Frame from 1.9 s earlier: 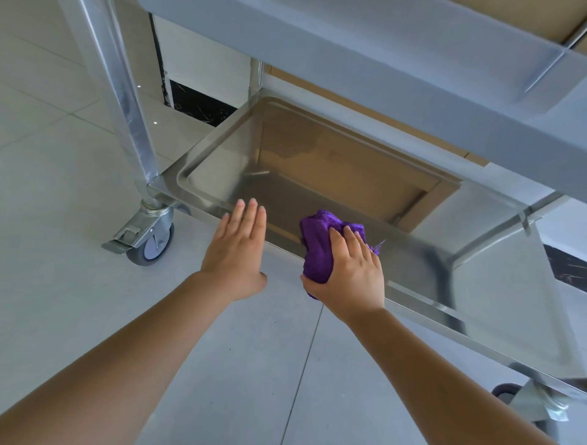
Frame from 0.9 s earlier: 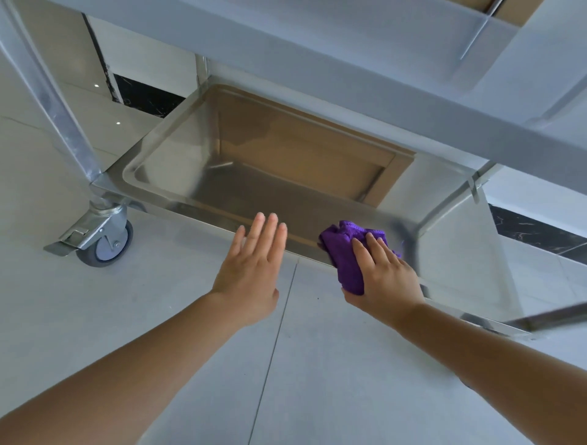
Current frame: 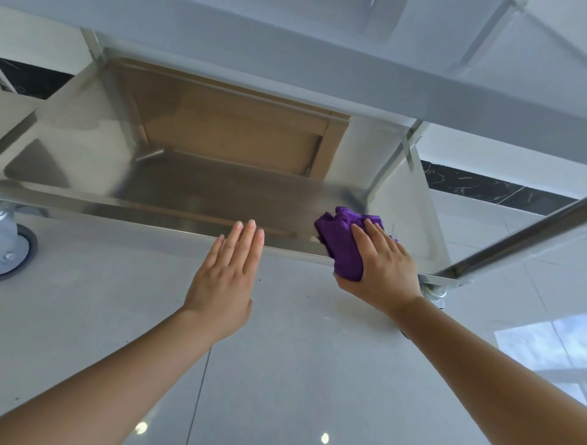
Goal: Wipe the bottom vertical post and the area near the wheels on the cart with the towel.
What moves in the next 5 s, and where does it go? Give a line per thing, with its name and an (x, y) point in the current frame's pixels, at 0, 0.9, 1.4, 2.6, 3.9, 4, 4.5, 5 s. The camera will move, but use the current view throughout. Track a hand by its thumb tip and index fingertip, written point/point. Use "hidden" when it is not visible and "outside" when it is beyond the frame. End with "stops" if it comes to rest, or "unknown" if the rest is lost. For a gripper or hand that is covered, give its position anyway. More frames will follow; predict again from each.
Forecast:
purple towel: (349, 238) (411, 264) (408, 219) (361, 215) (228, 188) (223, 187) (162, 174) (46, 151)
left hand: (230, 300)/(250, 234) (337, 297)/(354, 245) (343, 314)/(349, 247) (345, 283)/(329, 217) (133, 279)/(101, 210) (138, 280)/(103, 210) (135, 280)/(103, 215) (120, 281)/(102, 214)
right hand: (338, 277)/(357, 234) (392, 268)/(424, 227) (414, 197)/(428, 205) (343, 205)/(354, 181) (198, 177)/(226, 153) (193, 175)/(222, 152) (130, 170)/(148, 140) (17, 155)/outside

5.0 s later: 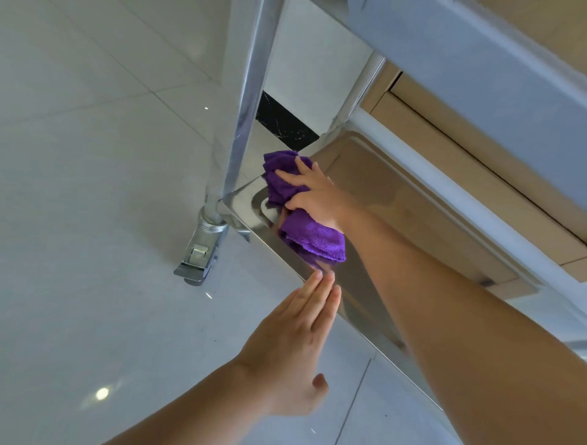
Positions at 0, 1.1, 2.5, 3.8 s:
purple towel: (301, 206) (307, 244) outside outside
left hand: (322, 384)/(326, 294) (270, 365)/(285, 318) outside outside
right hand: (284, 200)/(270, 171) (296, 251)/(310, 222) outside outside

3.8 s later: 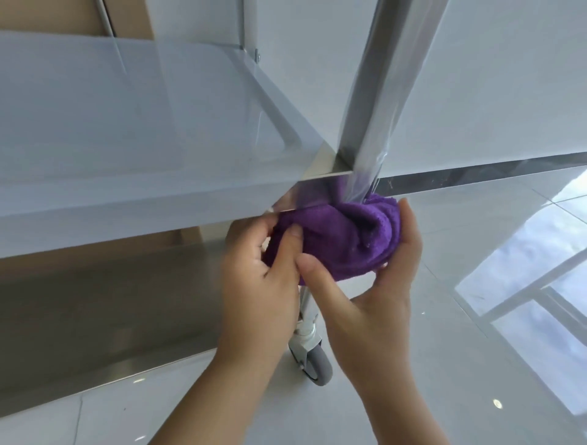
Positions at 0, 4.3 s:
purple towel: (338, 239) (296, 271)
left hand: (301, 220)/(309, 216) (274, 312)/(265, 296)
right hand: (299, 262)/(383, 190) (287, 255)/(285, 266)

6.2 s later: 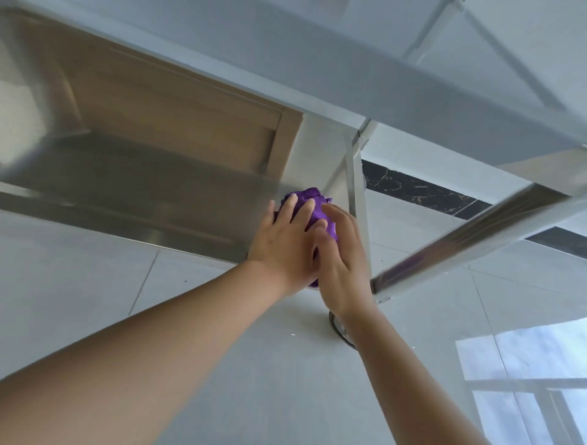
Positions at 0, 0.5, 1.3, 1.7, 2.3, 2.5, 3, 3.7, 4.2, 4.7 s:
purple towel: (310, 220) (183, 197) outside outside (37, 166) (101, 173) (179, 191) (183, 188) (21, 147) hidden
left hand: (324, 242)/(326, 206) (192, 211)/(194, 179) outside outside (54, 211)/(41, 175) (111, 241)/(106, 201) (201, 204)/(214, 189) (165, 146)/(171, 148) (26, 125)/(73, 132) unknown
right hand: (320, 225)/(311, 206) (199, 198)/(201, 179) outside outside (26, 215)/(49, 213) (80, 230)/(115, 224) (198, 219)/(214, 224) (191, 131)/(190, 156) (62, 51)/(42, 57) unknown

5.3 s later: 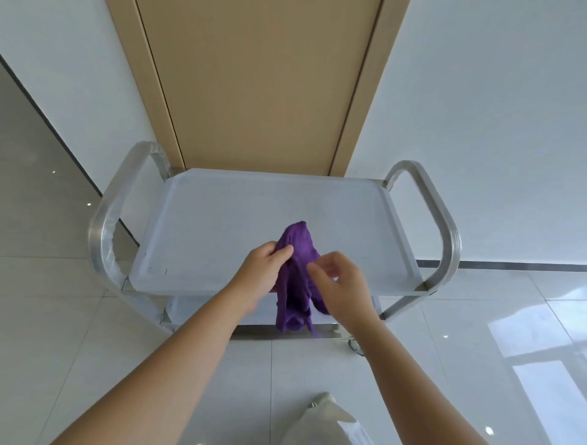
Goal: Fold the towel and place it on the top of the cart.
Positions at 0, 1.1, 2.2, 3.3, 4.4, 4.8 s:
purple towel: (297, 278) (278, 233) (284, 207) (280, 181) (279, 218) (279, 218)
left hand: (293, 244)/(298, 258) (257, 220)/(257, 216) (258, 190)/(256, 188) (233, 213)/(227, 207) (231, 195)/(226, 192) (233, 200)/(228, 198)
right hand: (309, 263)/(313, 263) (315, 226)/(316, 219) (324, 174)/(317, 175) (338, 203)/(341, 210) (324, 191)/(323, 189) (326, 198)/(327, 200)

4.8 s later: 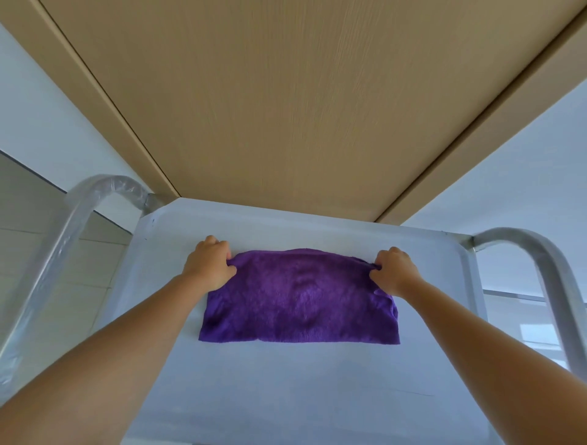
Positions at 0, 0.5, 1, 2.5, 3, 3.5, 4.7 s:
purple towel: (300, 297) (315, 216) (308, 314) (263, 307) (260, 309) (273, 306) outside
left hand: (234, 261)/(228, 256) (197, 219)/(198, 216) (235, 350)/(237, 354) (228, 269)/(223, 282) (223, 272)/(214, 267) (256, 259)/(245, 255) outside
right hand: (377, 268)/(377, 267) (439, 231)/(433, 232) (403, 353)/(402, 353) (232, 325)/(231, 316) (299, 265)/(310, 251) (327, 283)/(333, 280) outside

